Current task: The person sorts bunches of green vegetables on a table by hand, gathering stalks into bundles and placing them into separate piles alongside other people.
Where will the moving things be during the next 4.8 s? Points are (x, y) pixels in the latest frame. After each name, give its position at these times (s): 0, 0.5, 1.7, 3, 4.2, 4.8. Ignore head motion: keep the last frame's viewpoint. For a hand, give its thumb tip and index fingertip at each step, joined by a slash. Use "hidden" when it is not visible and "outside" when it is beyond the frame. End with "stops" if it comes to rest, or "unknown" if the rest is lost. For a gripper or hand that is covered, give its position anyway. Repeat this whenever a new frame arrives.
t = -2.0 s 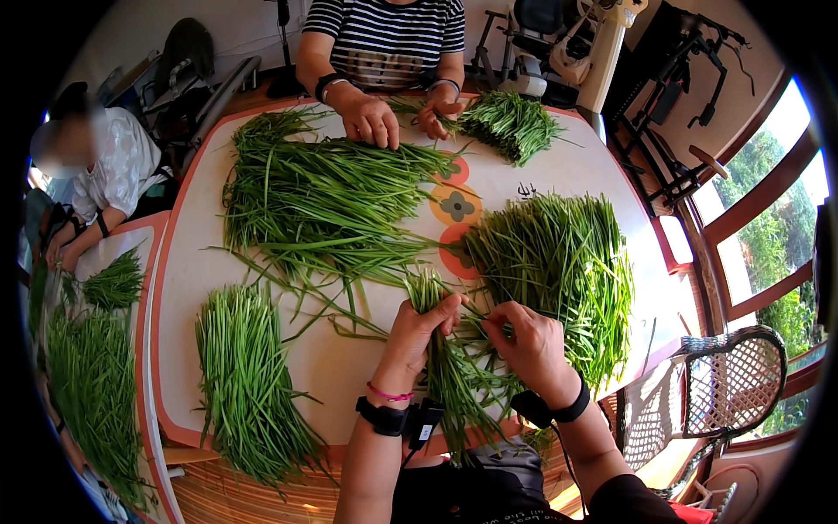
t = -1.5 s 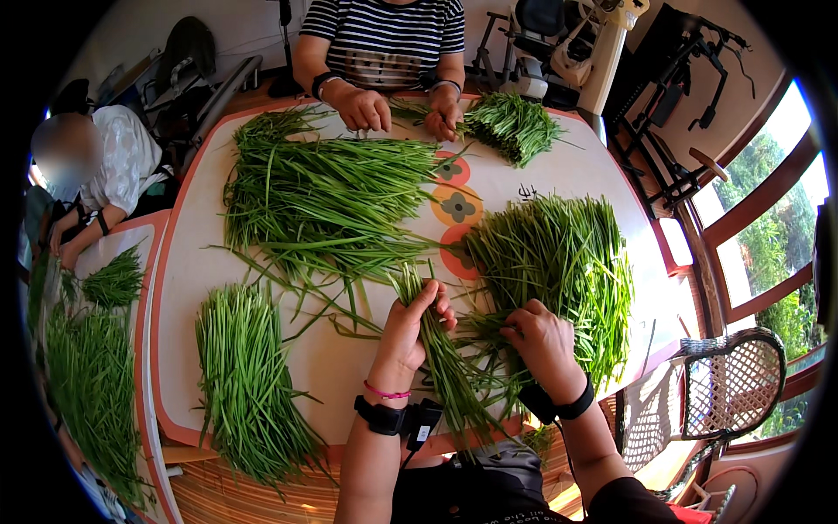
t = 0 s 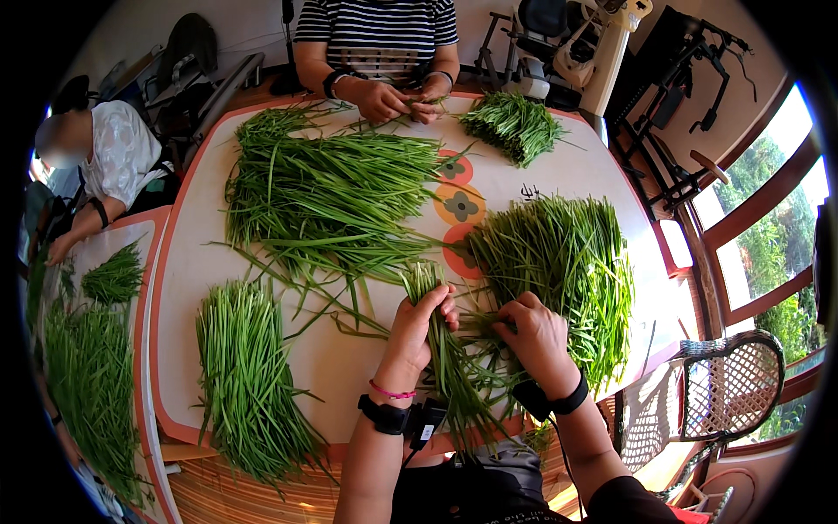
thick bundle of green chives: (445, 348) (450, 352) (450, 352) (422, 355) (217, 362) hidden
left hand: (442, 284)/(449, 292) (455, 290)/(461, 299) (467, 302)/(460, 298) (383, 280)/(398, 277) (200, 298)/(182, 294) (191, 271)/(200, 255)
right hand: (502, 325)/(509, 319) (492, 320)/(498, 316) (474, 296)/(480, 283) (662, 303)/(665, 299) (531, 385)/(532, 378) (532, 367)/(535, 358)

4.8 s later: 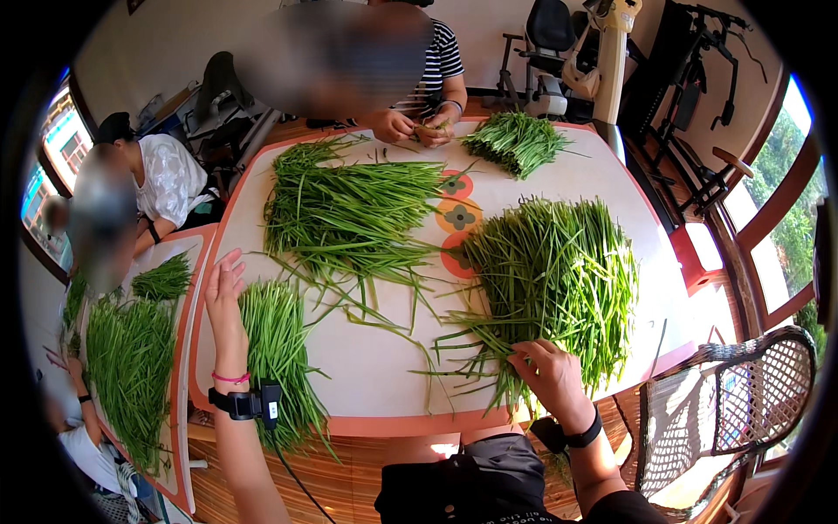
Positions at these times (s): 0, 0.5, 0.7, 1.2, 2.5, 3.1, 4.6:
thin bundle of green chives: hidden hidden hidden (475, 302) (460, 331) stops
left hand: (226, 267)/(235, 258) (464, 287)/(465, 268) (449, 286)/(453, 273) (463, 294)/(471, 285) (453, 291)/(466, 291) (456, 291)/(470, 293) (467, 290)/(482, 290)
right hand: (514, 359)/(518, 351) (562, 268)/(569, 261) (557, 275)/(562, 269) (491, 315)/(496, 303) (577, 291)/(583, 288) (543, 250)/(547, 250) (491, 327)/(494, 315)

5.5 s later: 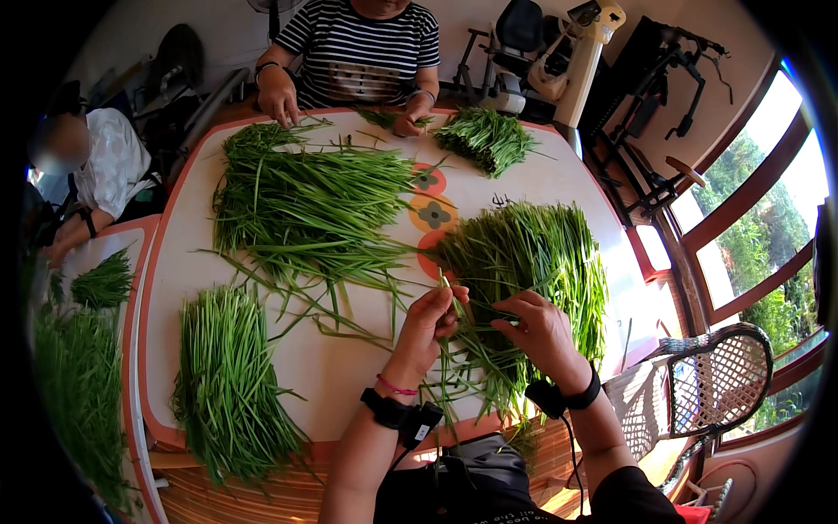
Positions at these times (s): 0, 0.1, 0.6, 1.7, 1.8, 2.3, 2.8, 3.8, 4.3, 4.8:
left hand: (446, 289)/(462, 292) (445, 290)/(460, 293) (455, 294)/(464, 296) (433, 285)/(443, 287) (430, 283)/(441, 286) (426, 280)/(438, 290) (434, 284)/(446, 288) (423, 281)/(439, 289) stops
right hand: (502, 323)/(502, 306) (485, 321)/(484, 306) (479, 325)/(482, 315) (630, 349)/(637, 344) (591, 337)/(598, 330) (500, 310)/(505, 305) (475, 345)/(478, 330) (514, 304)/(521, 299) (572, 280)/(588, 266) (525, 339)/(532, 304)

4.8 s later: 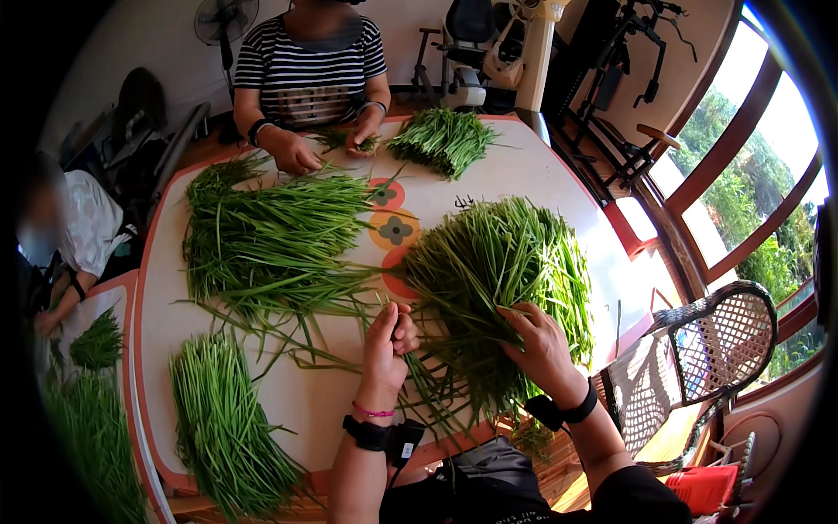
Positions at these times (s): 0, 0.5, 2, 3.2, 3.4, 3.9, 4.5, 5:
left hand: (389, 303)/(405, 309) (392, 304)/(407, 311) (393, 305)/(408, 311) (405, 312)/(417, 312) (401, 313)/(413, 313) (410, 317)/(420, 306) (430, 315)/(447, 312) (423, 315)/(437, 324)
right hand: (504, 343)/(505, 308) (511, 273)/(543, 234) (484, 328)/(491, 325) (588, 399)/(586, 383) (592, 400)/(604, 366) (466, 365)/(475, 352) (466, 351)/(474, 347) (470, 327)/(484, 323)

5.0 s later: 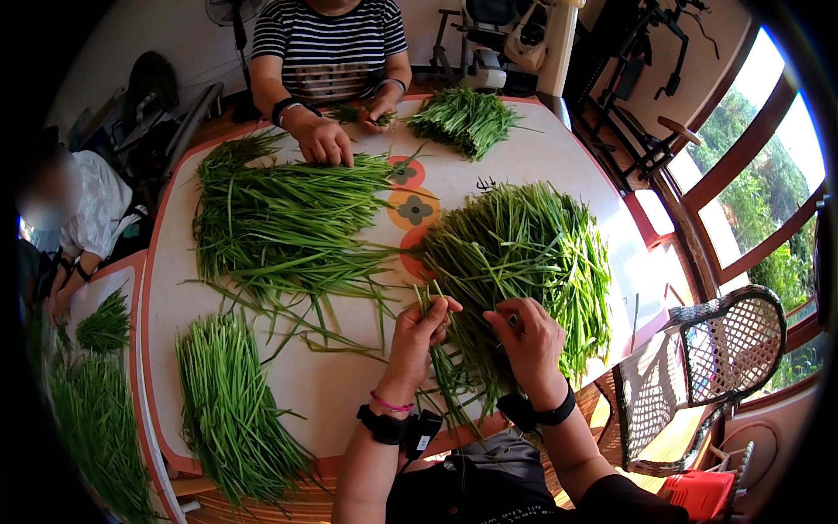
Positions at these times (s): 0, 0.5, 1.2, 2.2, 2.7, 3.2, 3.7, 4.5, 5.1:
thin bundle of green chives: (439, 354) (434, 350) (435, 351) (440, 359) (444, 363) (449, 369) (453, 377) (452, 400) (448, 369)
left hand: (443, 300)/(456, 310) (429, 292)/(448, 303) (440, 296)/(444, 294) (461, 309)/(459, 311) (478, 329)/(476, 334) (475, 330)/(475, 345) (471, 336)/(465, 353) (461, 360)/(461, 369) (441, 306)/(458, 317)
right hand: (490, 314)/(505, 310) (508, 307)/(513, 307) (463, 341)/(472, 341) (460, 353)/(470, 342) (488, 325)/(485, 313) (502, 334)/(498, 322) (489, 343)/(493, 327) (603, 292)/(609, 287) (562, 274)/(582, 268)

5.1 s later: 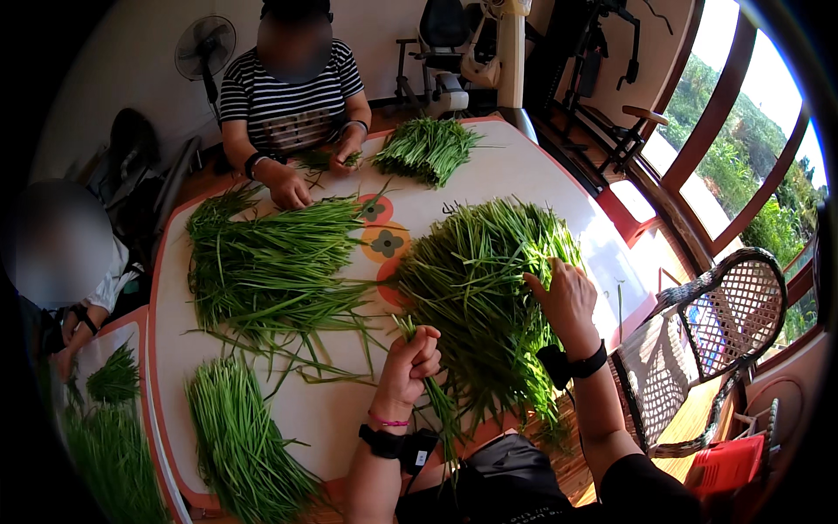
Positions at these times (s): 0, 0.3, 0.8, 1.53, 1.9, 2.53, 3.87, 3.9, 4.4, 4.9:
thin bundle of green chives: (432, 385) (430, 384) (427, 383) (432, 382) (416, 363) (422, 380) (425, 383) (425, 384) (437, 406) (443, 441)
right hand: (532, 281)/(552, 272) (520, 300)/(523, 274) (508, 327)/(518, 304) (452, 325)/(452, 316) (451, 363)/(455, 347) (555, 277)/(559, 283) (571, 290)/(574, 289) (574, 290)/(576, 291) (454, 391)/(460, 380) (512, 265)/(517, 249)

